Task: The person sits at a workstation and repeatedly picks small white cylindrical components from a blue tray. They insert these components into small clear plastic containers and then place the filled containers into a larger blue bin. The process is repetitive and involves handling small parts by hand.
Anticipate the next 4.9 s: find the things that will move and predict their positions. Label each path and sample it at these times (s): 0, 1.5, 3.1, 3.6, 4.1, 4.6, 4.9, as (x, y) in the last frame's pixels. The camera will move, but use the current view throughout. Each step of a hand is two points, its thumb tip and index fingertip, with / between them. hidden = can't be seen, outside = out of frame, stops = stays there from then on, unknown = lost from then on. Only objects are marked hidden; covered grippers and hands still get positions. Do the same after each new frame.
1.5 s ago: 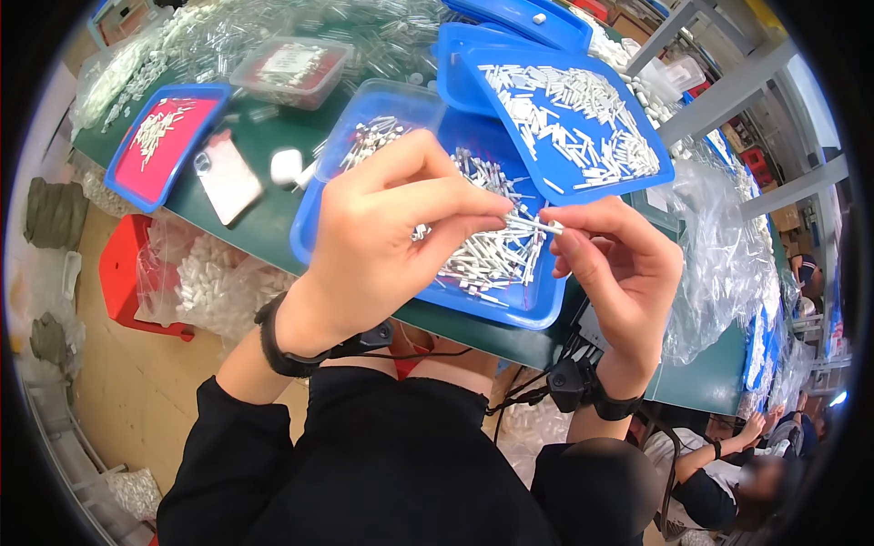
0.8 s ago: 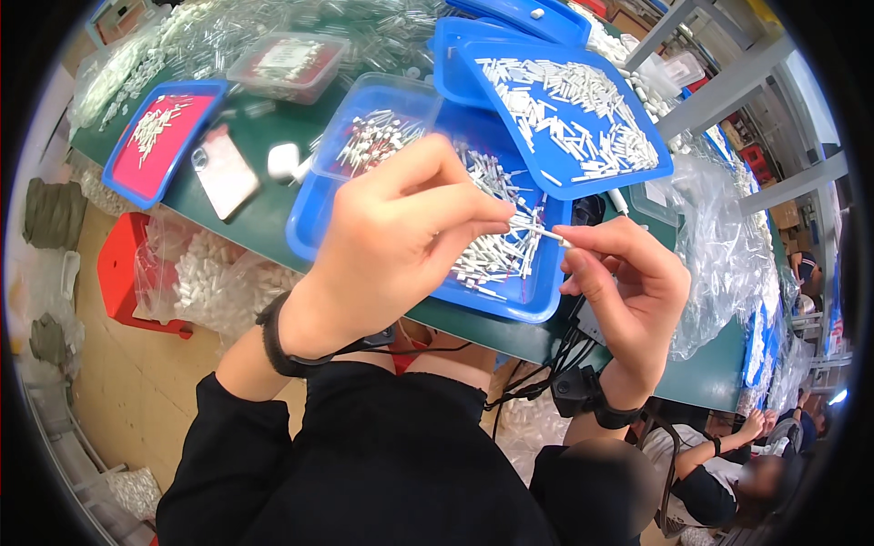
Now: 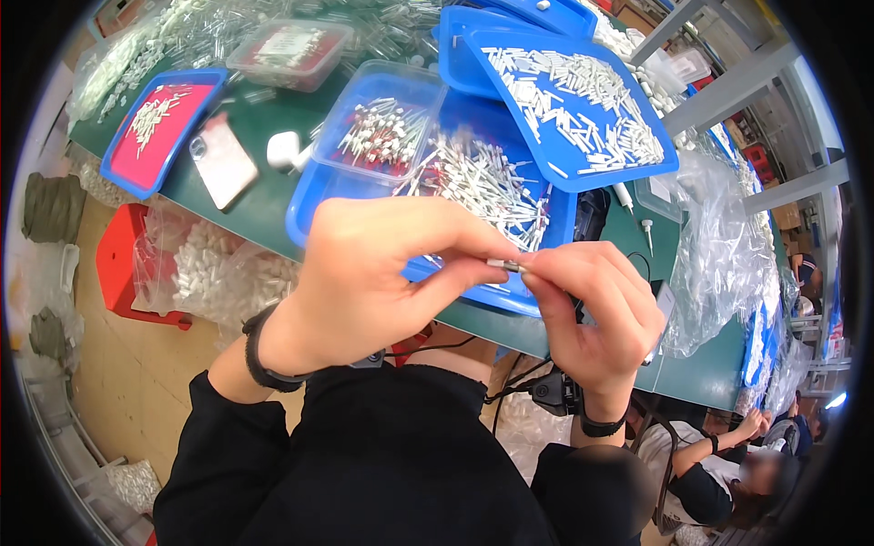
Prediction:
white component with wire leads: (501, 263) (479, 175) hidden hidden hidden hidden hidden
small white tube: (524, 270) (488, 188) hidden hidden hidden hidden hidden
white component with wire leads: hidden hidden (472, 184) (484, 214) (490, 239) (471, 228) hidden
small white tube: hidden hidden (543, 190) (546, 224) (503, 240) hidden hidden
left hand: (481, 259)/(504, 238) (440, 190)/(440, 155) (436, 193)/(459, 169) (432, 215)/(459, 201) (454, 235)/(481, 220) (449, 232)/(462, 223) (424, 123)/(421, 108)
right hand: (524, 269)/(535, 258) (481, 203)/(474, 196) (548, 195)/(534, 177) (550, 230)/(538, 213) (510, 244)/(515, 232) (477, 248)/(490, 196) (591, 157)/(601, 139)

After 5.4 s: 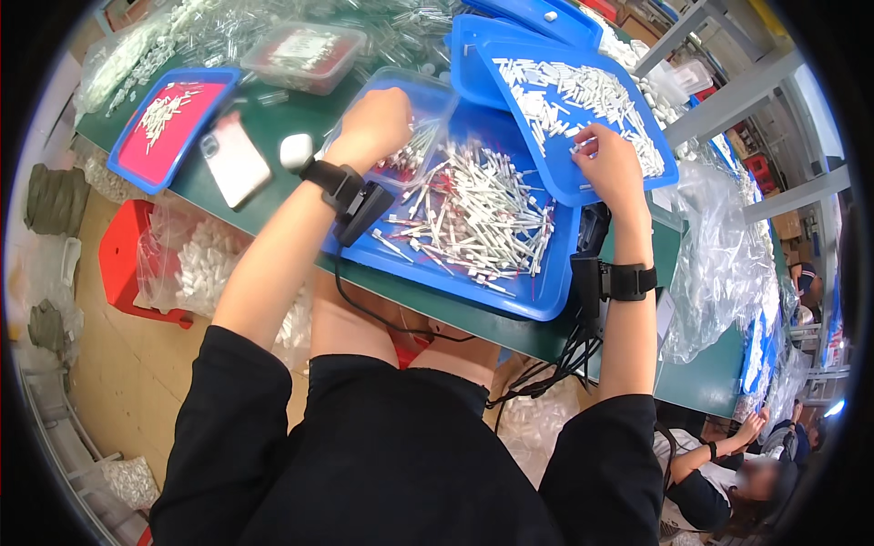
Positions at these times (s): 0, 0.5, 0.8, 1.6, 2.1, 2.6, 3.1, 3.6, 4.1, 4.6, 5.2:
white component with wire leads: hidden (430, 115) (476, 178) (498, 230) (503, 246) hidden hidden hidden hidden hidden hidden
small white tube: (576, 146) (554, 151) (553, 195) (513, 229) (516, 253) hidden hidden hidden hidden hidden hidden
white component with wire leads: hidden hidden hidden hidden hidden hidden hidden (416, 88) (546, 197) (523, 212) (522, 230)
small white tube: hidden hidden hidden hidden hidden hidden (543, 133) (599, 132) (580, 204) (547, 221) (535, 238)
left hand: (406, 131)/(401, 122) (405, 123)/(402, 116) (433, 177)/(435, 167) (477, 240)/(481, 228) (473, 242)/(484, 242) (405, 126)/(402, 113) (396, 141)/(397, 139) (399, 90)/(396, 86) (511, 198)/(523, 185) (501, 233)/(510, 199) (503, 231)/(505, 222)
right hand: (582, 156)/(578, 140) (559, 161)/(549, 142) (553, 205)/(546, 182) (525, 234)/(532, 229) (505, 258)/(514, 231) (563, 154)/(575, 133) (554, 137)/(555, 133) (602, 148)/(601, 135) (575, 213)/(563, 198) (559, 230)/(559, 216) (540, 239)/(545, 232)

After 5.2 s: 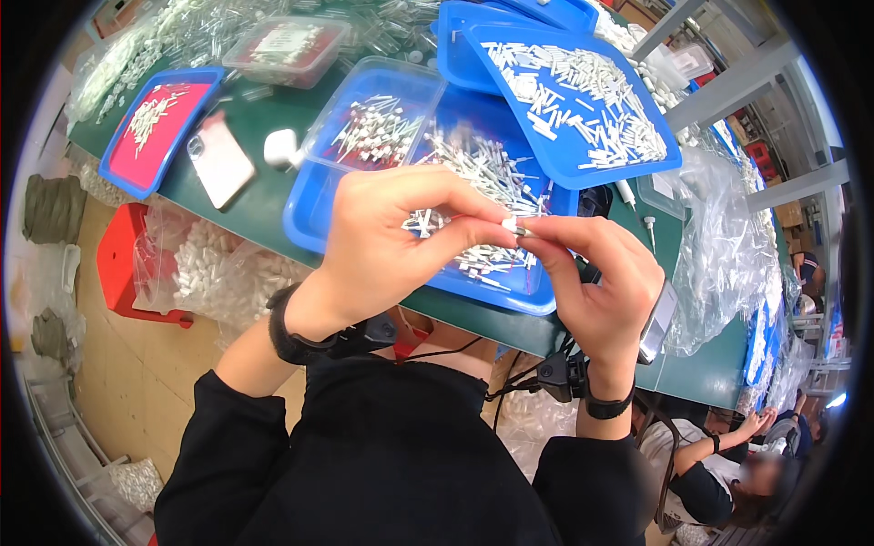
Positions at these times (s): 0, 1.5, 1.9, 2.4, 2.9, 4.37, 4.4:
white component with wire leads: hidden hidden (429, 97) (363, 89) (512, 180) hidden hidden
small white tube: hidden (550, 127) (554, 135) (554, 162) (577, 197) hidden hidden
left hand: (491, 227)/(493, 217) (394, 127)/(388, 122) (412, 108)/(414, 92) (349, 93)/(364, 76) (450, 179)/(477, 164) (427, 129)/(435, 114) (418, 121)/(426, 104)
right hand: (533, 234)/(538, 227) (553, 132)/(556, 128) (556, 153)/(554, 137) (559, 177)/(556, 165) (573, 214)/(567, 191) (568, 146)/(586, 121) (575, 141)/(588, 121)

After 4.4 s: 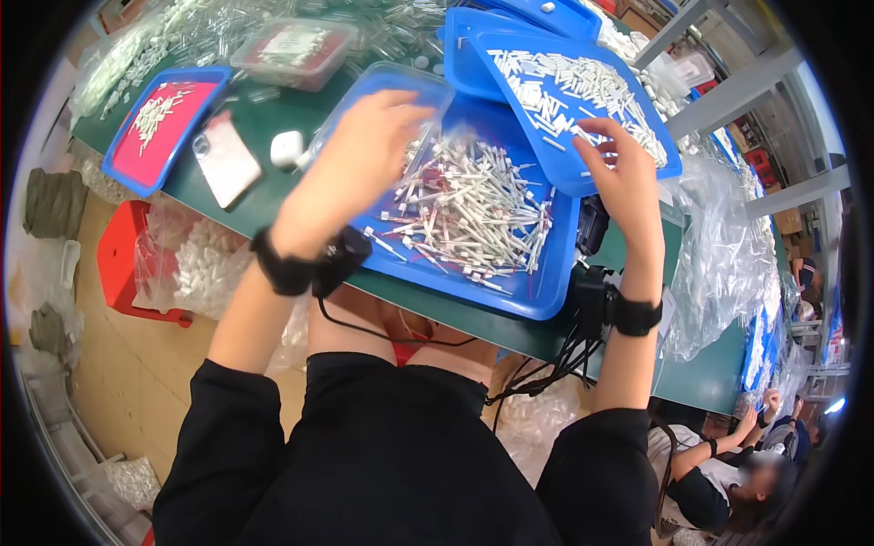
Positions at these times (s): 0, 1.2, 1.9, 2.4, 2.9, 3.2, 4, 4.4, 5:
white component with wire leads: hidden (526, 209) (515, 224) (513, 237) hidden hidden hidden hidden hidden
small white tube: hidden (572, 215) (552, 225) (531, 238) hidden hidden hidden hidden hidden
white component with wire leads: hidden hidden hidden hidden hidden hidden (407, 108) (352, 112) (505, 195)
small white tube: hidden hidden hidden hidden hidden (548, 130) (594, 105) (584, 130) (560, 205)
left hand: (419, 127)/(427, 110) (480, 207)/(501, 194) (486, 225)/(505, 210) (476, 226)/(499, 217) (453, 181)/(459, 158) (377, 149)/(379, 136) (385, 124)/(383, 117) (341, 116)/(345, 104) (452, 193)/(468, 173)
right hand: (573, 146)/(586, 127) (566, 225)/(569, 205) (554, 231)/(560, 217) (533, 241)/(540, 230) (546, 162)/(561, 125) (553, 141)/(553, 122) (592, 115)/(594, 107) (591, 141)/(592, 136) (561, 214)/(555, 193)

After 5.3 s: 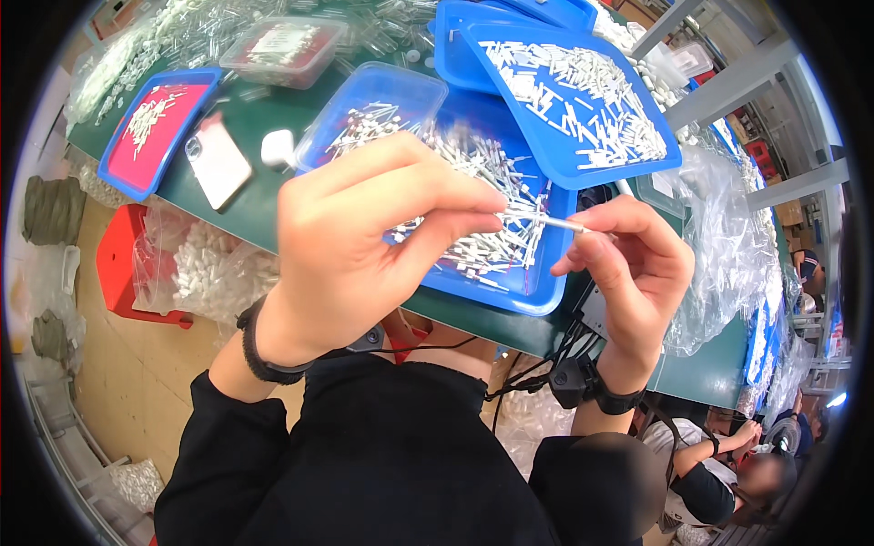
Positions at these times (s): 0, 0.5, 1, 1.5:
white component with wire leads: (520, 214) (523, 225) (521, 230) (523, 256)
small white tube: (574, 227) (565, 236) (537, 232) (535, 257)
left hand: (462, 209)/(483, 196) (473, 219)/(496, 207) (462, 217)/(497, 214) (464, 241)/(503, 239)
right hand: (572, 241)/(573, 220) (565, 248)/(569, 224) (537, 237)/(548, 228) (530, 260)/(550, 244)

